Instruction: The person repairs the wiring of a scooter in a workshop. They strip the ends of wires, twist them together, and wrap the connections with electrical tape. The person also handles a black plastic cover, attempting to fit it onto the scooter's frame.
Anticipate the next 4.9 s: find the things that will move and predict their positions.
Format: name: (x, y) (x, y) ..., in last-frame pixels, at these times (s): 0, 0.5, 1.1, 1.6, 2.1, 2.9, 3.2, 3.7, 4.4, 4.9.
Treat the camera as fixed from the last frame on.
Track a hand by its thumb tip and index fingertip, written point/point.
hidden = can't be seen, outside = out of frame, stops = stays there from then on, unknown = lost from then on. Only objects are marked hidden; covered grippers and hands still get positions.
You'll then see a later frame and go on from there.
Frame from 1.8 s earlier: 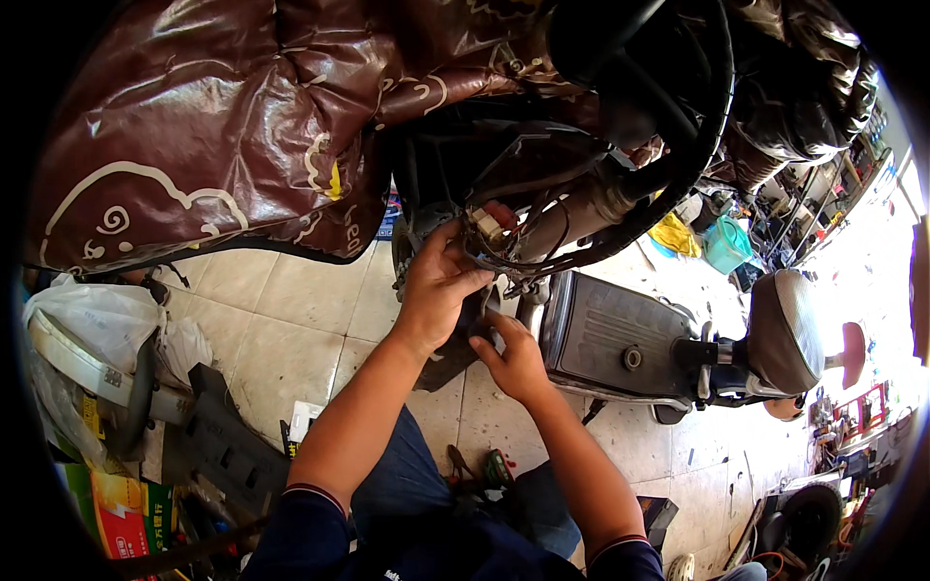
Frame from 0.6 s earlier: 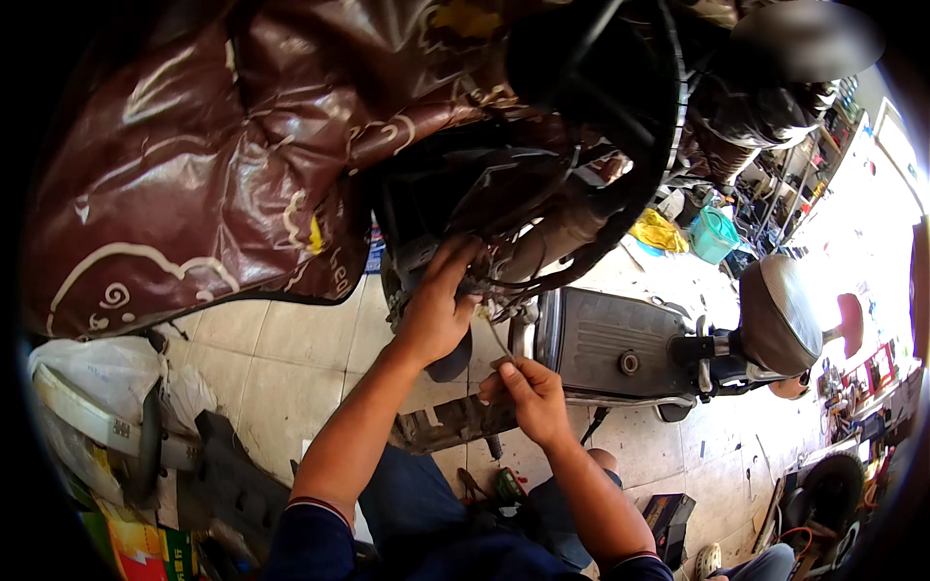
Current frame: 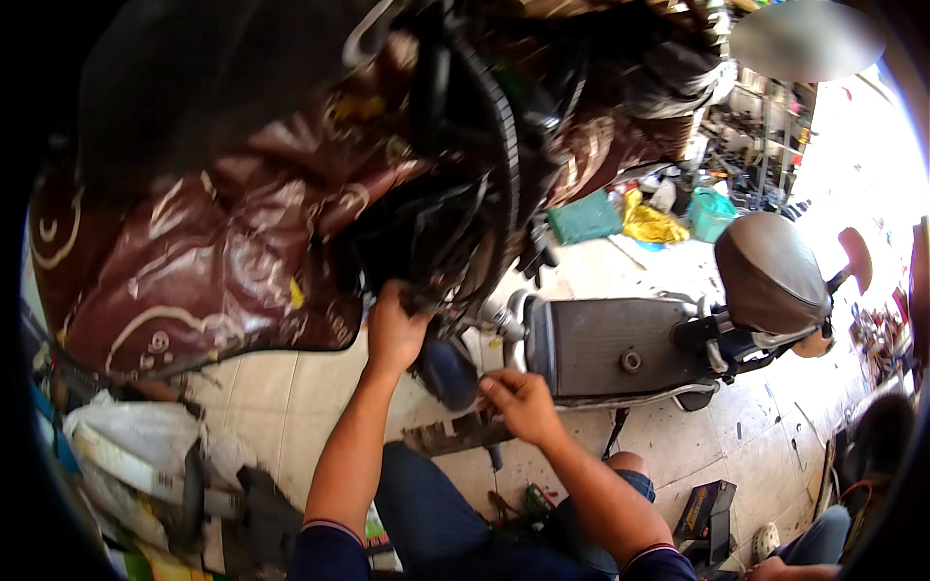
black plastic cover: (458, 433) (454, 436) (458, 425) (463, 400) (451, 392) (461, 381) stops
wire bundle with connectors: (445, 308) (451, 315) (450, 308) (450, 299) (448, 294) (444, 285) (451, 282) (448, 280) stops
left hand: (423, 306)/(413, 288) (435, 300)/(437, 281) (432, 286)/(422, 282) (427, 280)/(424, 276) (431, 273)/(435, 271) (434, 275)/(431, 272) (434, 275)/(432, 267) (429, 275)/(430, 275) (438, 285)/(434, 279) (436, 289)/(425, 265)
right hand: (484, 383)/(478, 383) (480, 379)/(474, 383) (475, 374)/(477, 380) (479, 335)/(488, 323) (471, 326)/(485, 316) (487, 317)/(455, 253) (482, 306)/(468, 250) (477, 309)/(465, 248) (482, 320)/(461, 272) (481, 312)/(462, 271)

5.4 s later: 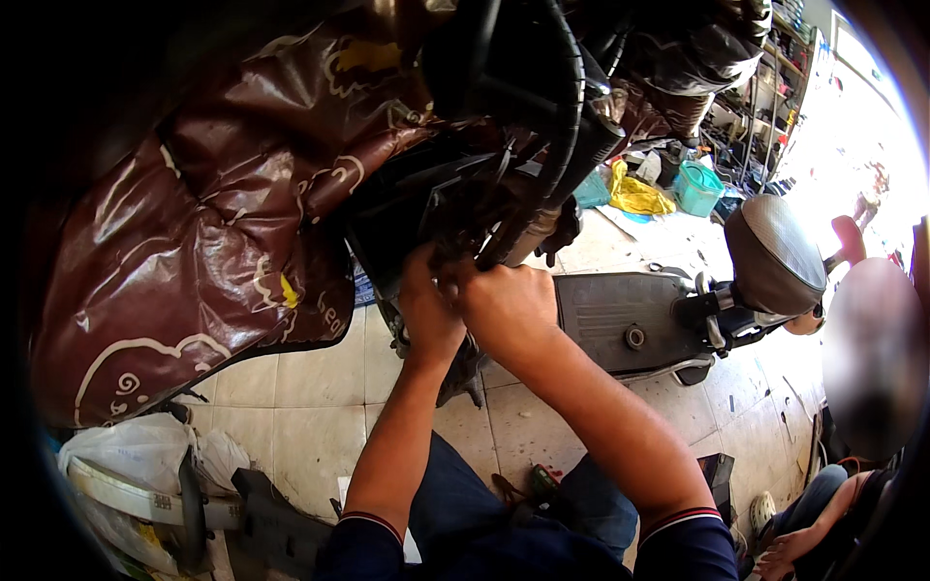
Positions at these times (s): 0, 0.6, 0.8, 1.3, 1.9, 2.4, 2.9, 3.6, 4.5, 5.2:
wire bundle with connectors: (452, 261) (450, 265) (448, 264) (445, 278) (451, 276) (453, 279) (428, 289) hidden hidden hidden
left hand: (464, 276)/(436, 243) (453, 272)/(434, 245) (450, 257)/(443, 243) (423, 258)/(424, 238) (428, 267)/(426, 236) (438, 288)/(424, 254) (400, 248)/(395, 221) (417, 263)/(401, 227) (435, 269)/(408, 234) (413, 261)/(414, 242)
right hand: (474, 293)/(476, 288) (471, 296)/(468, 272) (464, 286)/(468, 291) (472, 312)/(486, 301) (497, 368)/(509, 349) (519, 452)/(520, 450) (595, 498)/(598, 498) unknown

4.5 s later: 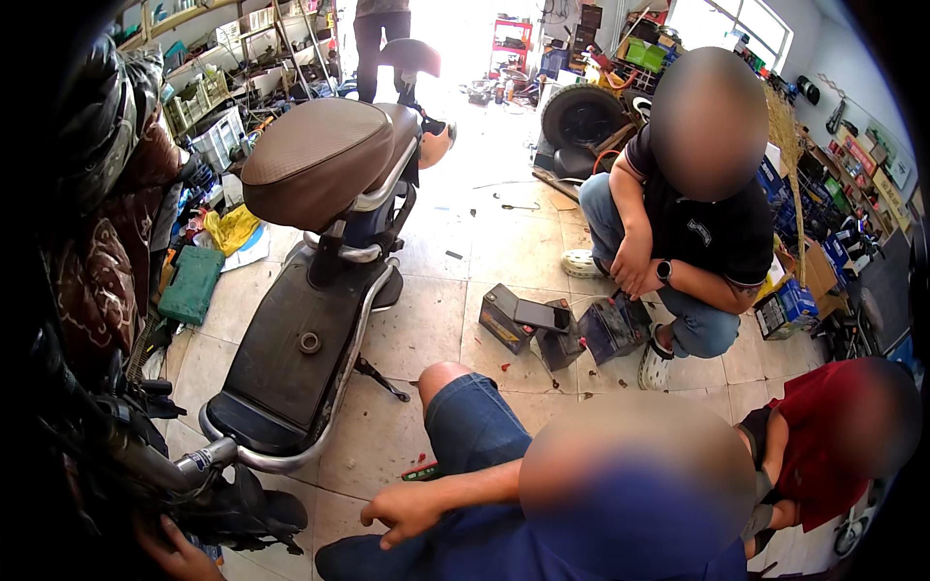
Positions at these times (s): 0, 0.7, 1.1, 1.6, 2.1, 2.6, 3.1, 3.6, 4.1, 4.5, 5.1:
black plastic cover: (250, 508) (250, 508) (250, 508) (255, 520) outside outside outside outside outside (147, 524) (148, 515)
left hand: (163, 513)/(135, 513) (153, 526)/(139, 515) (166, 525)/(145, 505) (205, 553)/(182, 541) outside (265, 551)/(236, 541) outside/(222, 576) outside/(215, 576) (235, 565)/(214, 561) (207, 546)/(193, 532) (203, 531)/(182, 515)
right hand: (390, 547)/(369, 524) (310, 502)/(298, 466) (310, 489)/(309, 452) (253, 501)/(258, 489) (262, 516)/(269, 529) (240, 534)/(239, 545) (231, 523)/(227, 511) (189, 532)/(157, 491) (236, 514)/(213, 498) (218, 514)/(201, 498) (230, 528)/(219, 512)

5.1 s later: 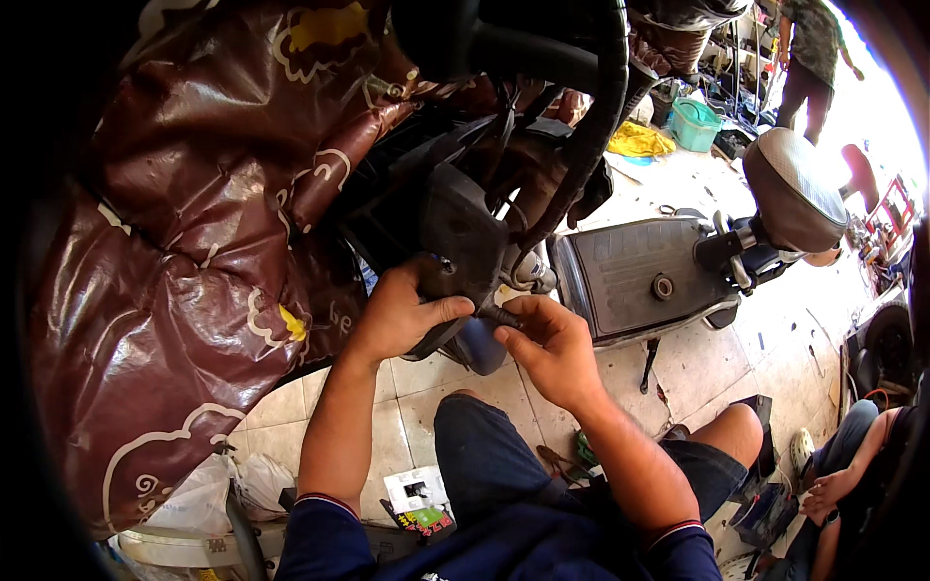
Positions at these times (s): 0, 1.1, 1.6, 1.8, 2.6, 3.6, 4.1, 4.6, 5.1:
black plastic cover: (459, 247) (551, 317) (511, 309) (464, 311) (427, 254) (431, 282) (466, 238) (471, 251) (400, 278)
wire bundle with connectors: (517, 273) (517, 273) (517, 273) (517, 273) (513, 271) (482, 254) (516, 277) (546, 272) (484, 260)
left hand: (468, 307)/(458, 276) (447, 331)/(387, 292) (453, 369)/(434, 344) (452, 364)/(434, 343) (429, 311)/(411, 290) (445, 331)/(433, 305) (463, 291)/(445, 264) (467, 300)/(455, 275) (439, 323)/(425, 278)
right hand: (500, 335)/(505, 314) (463, 384)/(474, 333) (479, 408)/(461, 367) (565, 349)/(573, 319) (540, 290)/(546, 256) (511, 252)/(514, 226) (530, 262)/(532, 230) (553, 253)/(563, 236) (527, 257)/(535, 240)

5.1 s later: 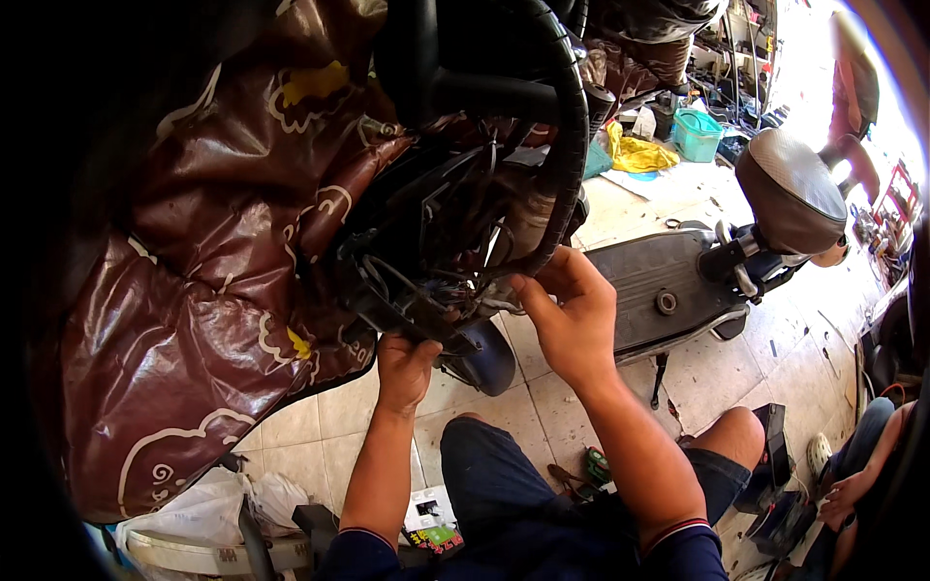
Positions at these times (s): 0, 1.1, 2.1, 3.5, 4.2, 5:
black plastic cover: (404, 302) (572, 349) (560, 345) (548, 337) (479, 331) (459, 288)
left hand: (442, 344)/(428, 302) (509, 415)/(498, 394) (475, 296)/(433, 259) (460, 279)/(446, 255) (422, 315)/(414, 293) (360, 376)/(390, 330)
right hand: (519, 279)/(527, 263) (508, 469)/(560, 349) (505, 446)/(555, 345) (495, 438)/(544, 336) (438, 421)/(488, 327) (399, 369)/(455, 301)

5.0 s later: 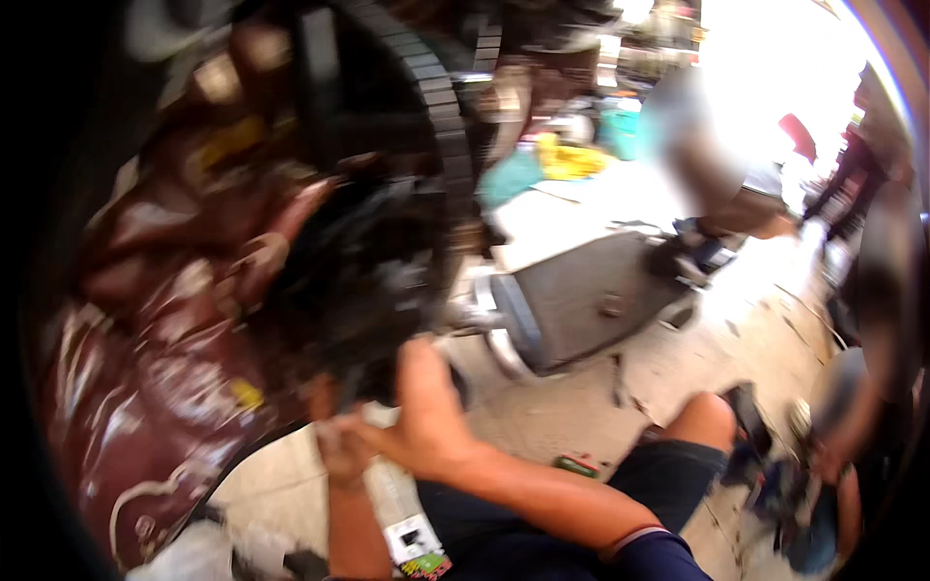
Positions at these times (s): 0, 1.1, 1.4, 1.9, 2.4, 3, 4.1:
black plastic cover: (389, 327) (359, 329) (358, 317) (357, 318) (373, 298) (363, 338) (416, 303)
wire bundle with connectors: (404, 310) (404, 310) (432, 306) (448, 306) (440, 329) (406, 290) hidden
left hand: (312, 425)/(333, 376) (320, 396)/(320, 358) (321, 383)/(319, 344) (321, 380)/(324, 343) (329, 364)/(335, 337) (309, 383)/(321, 327) (366, 355)/(362, 333)
right hand: (345, 415)/(385, 341) (469, 321)/(475, 289) (439, 283)/(445, 264) (456, 279)/(458, 261) (451, 324)/(458, 301) (417, 281)/(436, 292) (453, 338)/(498, 251)

